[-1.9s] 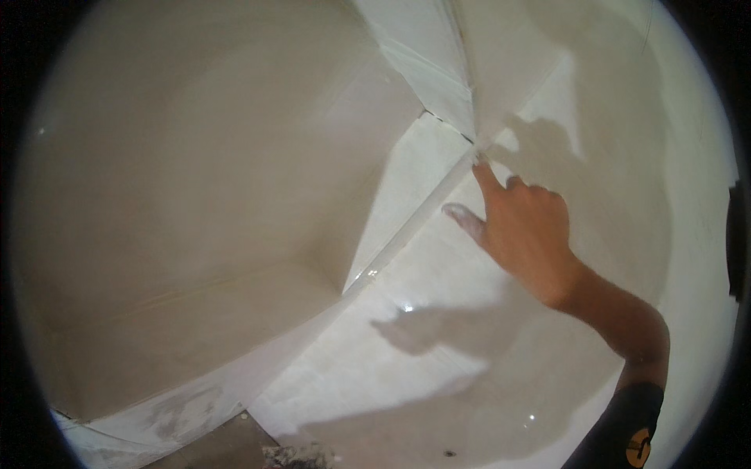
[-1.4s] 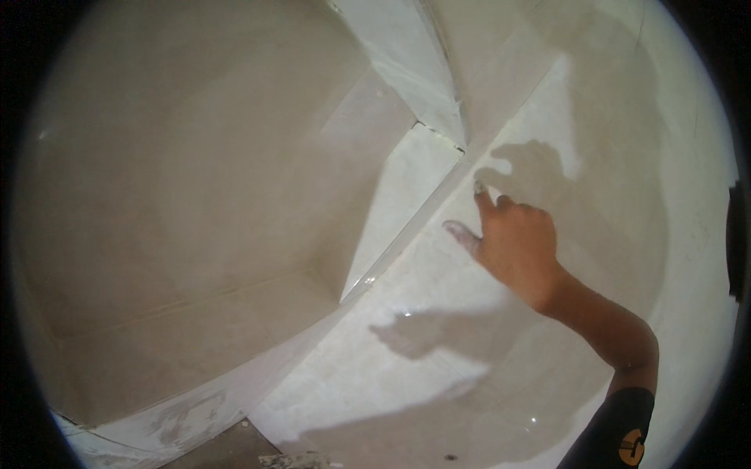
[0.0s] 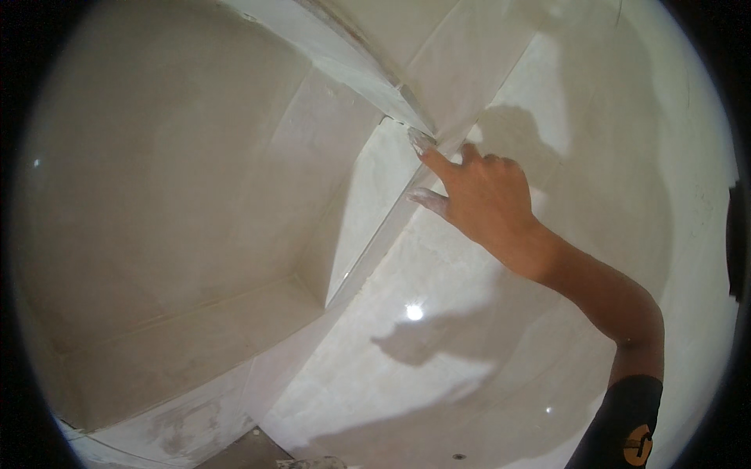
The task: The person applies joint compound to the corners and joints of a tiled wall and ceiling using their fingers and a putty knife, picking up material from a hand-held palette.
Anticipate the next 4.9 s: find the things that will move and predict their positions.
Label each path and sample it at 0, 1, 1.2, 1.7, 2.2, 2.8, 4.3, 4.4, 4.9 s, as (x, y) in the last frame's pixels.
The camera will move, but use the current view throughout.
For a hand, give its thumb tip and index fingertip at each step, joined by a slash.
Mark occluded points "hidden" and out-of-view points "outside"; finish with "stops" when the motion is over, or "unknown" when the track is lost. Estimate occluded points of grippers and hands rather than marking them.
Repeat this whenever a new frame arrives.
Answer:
compound-covered hand palette: hidden outside (309, 461) (305, 456) (316, 451) (312, 454) (323, 455) stops
right hand: (419, 197)/(426, 142) (417, 193)/(431, 138) (411, 215)/(428, 164) (413, 204)/(433, 159) (392, 188)/(408, 146) (406, 210)/(427, 165) (402, 189)/(423, 150) (424, 204)/(448, 166) (417, 228)/(440, 188)

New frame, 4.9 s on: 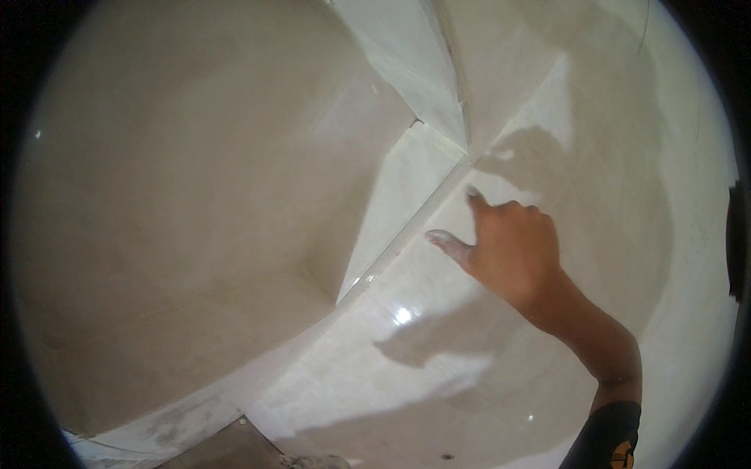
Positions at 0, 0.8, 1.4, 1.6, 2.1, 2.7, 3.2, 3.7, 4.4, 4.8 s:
compound-covered hand palette: (317, 463) (318, 461) (319, 460) (313, 461) outside (272, 463) (257, 460) outside outside outside
right hand: (450, 241)/(475, 199) (445, 191)/(453, 151) (456, 212)/(476, 168) (470, 254)/(492, 210) (406, 181)/(462, 158) (425, 178)/(476, 152) (441, 178)/(479, 153) (430, 212)/(458, 185) (383, 252)/(412, 217) (362, 241)/(394, 205)

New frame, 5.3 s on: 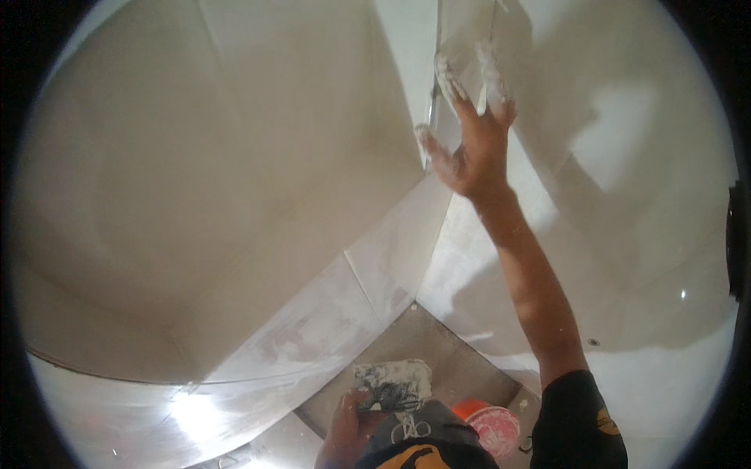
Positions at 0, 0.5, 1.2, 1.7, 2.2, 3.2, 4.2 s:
compound-covered hand palette: (393, 385) (393, 392) (392, 393) (360, 380) (369, 396) (345, 374) (327, 353)
left hand: (372, 401)/(372, 391) (367, 408)/(376, 397) (358, 399)/(387, 396) (329, 391)/(352, 389) (328, 407)/(350, 391) (323, 367)/(339, 361) (315, 340)/(327, 336)
right hand: (422, 132)/(439, 74) (422, 175)/(434, 127) (401, 208)/(419, 159) (324, 138)/(376, 49) outside (306, 136)/(303, 71) (332, 73)/(335, 18)

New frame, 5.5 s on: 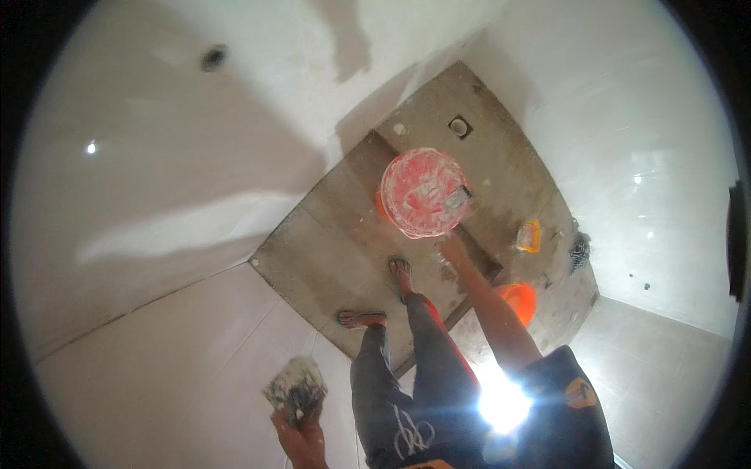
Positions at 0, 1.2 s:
compound-covered hand palette: (295, 388) (312, 408)
left hand: (277, 406)/(283, 393) (304, 422)/(304, 414)
right hand: (433, 242)/(442, 226) (206, 264)/(173, 290)

